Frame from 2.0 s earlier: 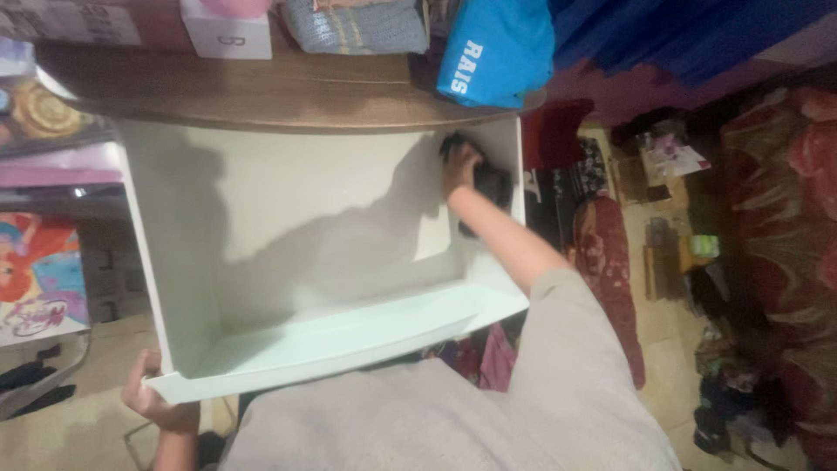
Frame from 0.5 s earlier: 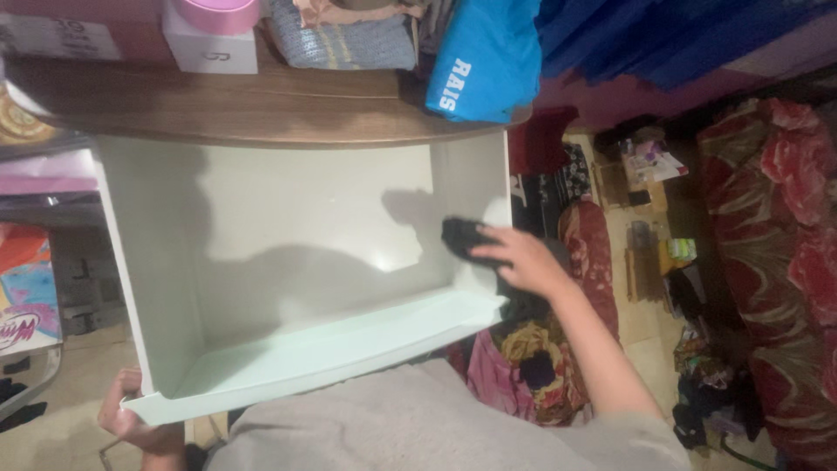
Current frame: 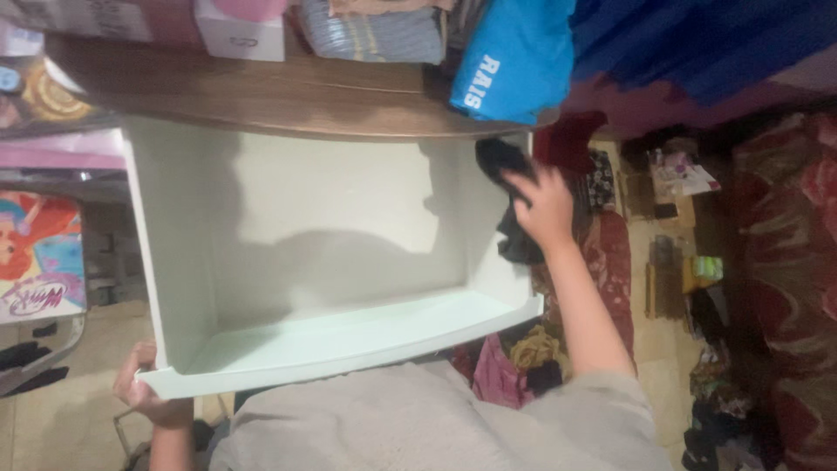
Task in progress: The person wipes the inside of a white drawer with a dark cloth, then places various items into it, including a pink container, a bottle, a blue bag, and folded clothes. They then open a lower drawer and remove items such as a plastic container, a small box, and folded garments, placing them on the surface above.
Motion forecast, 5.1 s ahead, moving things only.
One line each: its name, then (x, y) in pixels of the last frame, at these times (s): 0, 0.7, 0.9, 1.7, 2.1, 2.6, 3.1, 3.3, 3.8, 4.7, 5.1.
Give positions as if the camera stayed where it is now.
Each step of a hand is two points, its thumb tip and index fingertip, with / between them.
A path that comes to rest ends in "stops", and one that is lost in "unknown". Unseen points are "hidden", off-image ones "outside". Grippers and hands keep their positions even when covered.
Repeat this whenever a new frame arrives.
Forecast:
black cloth: (513, 194) (432, 312) (339, 332) (380, 331) (258, 351) (319, 333) (298, 336) (338, 332) (270, 352) (300, 345) (299, 346)
left hand: (140, 375)/(170, 361) (128, 379)/(150, 368) (130, 391)/(151, 377) (153, 374)/(157, 366) (144, 256)/(123, 248) (135, 255)/(126, 260) (141, 257)/(132, 262) (141, 255)/(131, 262) (149, 253)/(149, 243) (156, 252)/(158, 240) (155, 249)/(156, 236)
right hand: (520, 202)/(503, 176) (408, 309)/(395, 298) (307, 331)/(293, 317) (371, 341)/(352, 324) (234, 357)/(208, 339) (315, 342)/(292, 329) (289, 347)/(268, 332) (332, 341)/(307, 329) (271, 371)/(234, 358) (314, 356)/(274, 351) (311, 359)/(273, 352)

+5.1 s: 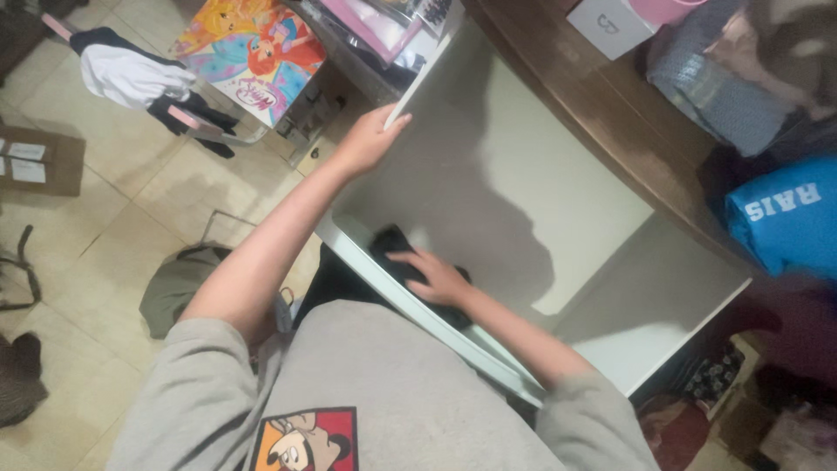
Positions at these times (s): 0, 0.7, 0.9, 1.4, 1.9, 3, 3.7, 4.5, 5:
black cloth: (412, 270) (444, 292) (379, 245) (434, 279) (402, 243) (556, 383) (593, 399) (581, 275) (561, 211)
left hand: (407, 117)/(411, 109) (405, 117)/(406, 109) (404, 113)/(405, 105) (412, 118)/(414, 108) (428, 118)/(430, 99) (443, 122)/(445, 116) (440, 116)/(439, 113) (432, 109)/(428, 108) (413, 102)/(411, 104)
right hand: (411, 286)/(393, 256) (443, 304)/(419, 277) (378, 262)/(362, 230) (430, 284)/(411, 259) (385, 240)/(374, 216) (514, 378)/(554, 361) (558, 389)/(592, 378) (588, 266)/(614, 242) (525, 198)/(570, 185)

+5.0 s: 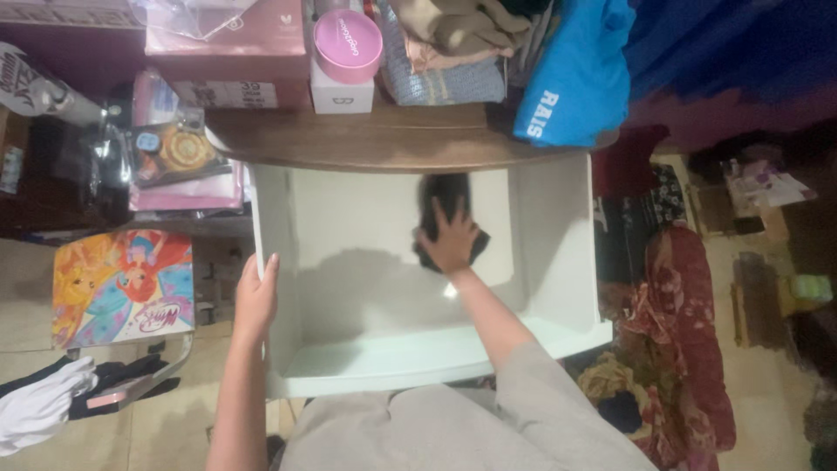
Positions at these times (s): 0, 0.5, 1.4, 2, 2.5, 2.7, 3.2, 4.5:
black cloth: (447, 220) (359, 214) (389, 214) (342, 320) (320, 200) (312, 193) (328, 257) (486, 206)
left hand: (273, 258)/(274, 258) (264, 256)/(262, 245) (272, 257)/(269, 245) (267, 262)/(258, 245) (264, 269)/(252, 251) (263, 268)/(254, 251) (263, 267)/(254, 249) (259, 258)/(254, 240)
right hand: (417, 233)/(436, 198) (359, 243)/(347, 215) (378, 222)/(380, 202) (367, 339)/(349, 334) (323, 215)/(304, 206) (304, 182)/(295, 167) (325, 276)/(319, 269) (478, 190)/(494, 162)

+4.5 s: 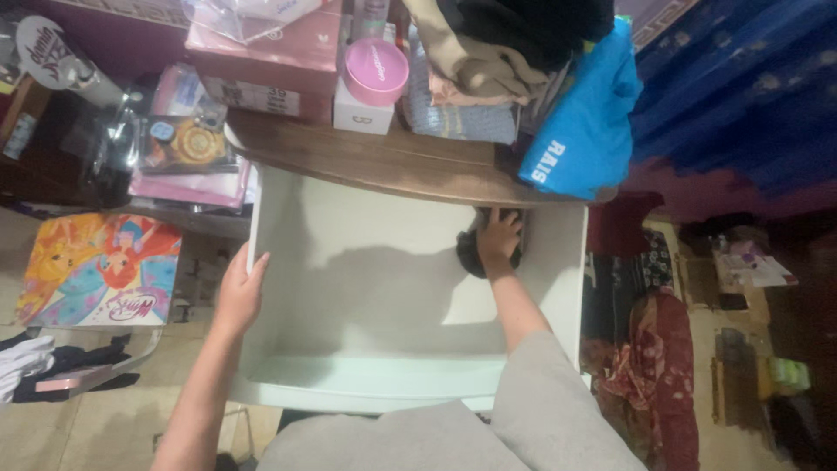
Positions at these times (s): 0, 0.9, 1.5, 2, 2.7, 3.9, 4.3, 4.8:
black cloth: (487, 242) (435, 274) (422, 301) (426, 310) (448, 297) (486, 292) (499, 347) (547, 236)
left hand: (265, 257)/(263, 239) (270, 273)/(267, 257) (273, 277)/(270, 259) (274, 275)/(272, 255) (265, 271)/(262, 251) (262, 272)/(260, 253) (277, 262)/(275, 247) (277, 255)/(276, 241)
right hand: (481, 226)/(500, 203) (432, 289)/(433, 269) (416, 315)/(423, 290) (436, 330)/(417, 309) (423, 306)/(456, 277) (475, 307)/(487, 273) (494, 358)/(491, 336) (545, 228)/(546, 225)

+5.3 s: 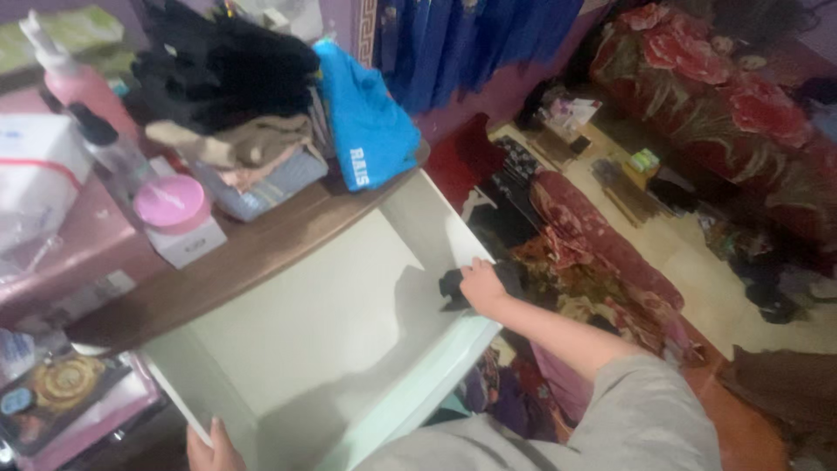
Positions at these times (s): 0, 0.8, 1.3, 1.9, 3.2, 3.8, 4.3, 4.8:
black cloth: (471, 285) (454, 278) (428, 241) (413, 215) (374, 249) (371, 274) (375, 263) (376, 349)
left hand: (215, 418)/(206, 404) (353, 291)/(356, 259) (334, 264)/(332, 223) (328, 261)/(330, 224) (332, 251)/(330, 231) (329, 251)/(332, 231) (328, 252)/(329, 233) (326, 252)/(329, 226)
right hand: (475, 288)/(476, 284) (448, 283)/(451, 278) (433, 253)/(423, 240) (394, 220)/(389, 208) (345, 220)/(345, 196) (370, 277)/(364, 251) (346, 241)/(338, 219) (375, 358)/(339, 364)

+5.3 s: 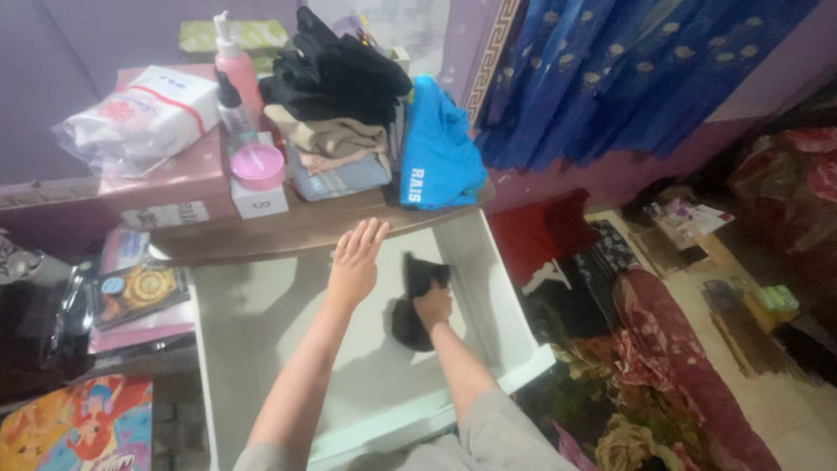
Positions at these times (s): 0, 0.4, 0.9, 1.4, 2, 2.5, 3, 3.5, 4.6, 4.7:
black cloth: (418, 301) (380, 365) (358, 306) (271, 301) (318, 368) (324, 369) (385, 354) (450, 332) (402, 379) (375, 389)
left hand: (366, 261)/(383, 225) (361, 265)/(379, 230) (213, 383)/(160, 357) (203, 428)/(194, 409) (201, 399)/(198, 395) (211, 384)/(209, 381) (207, 382)/(205, 380) (210, 383)/(206, 383) stops
right hand: (420, 298)/(433, 276) (370, 372)/(338, 351) (347, 308)/(348, 277) (260, 319)/(233, 301) (325, 376)/(305, 354) (318, 390)/(320, 349) (389, 380)/(386, 340) (457, 344)/(450, 314) (409, 392)/(392, 386) (380, 404)/(362, 400)

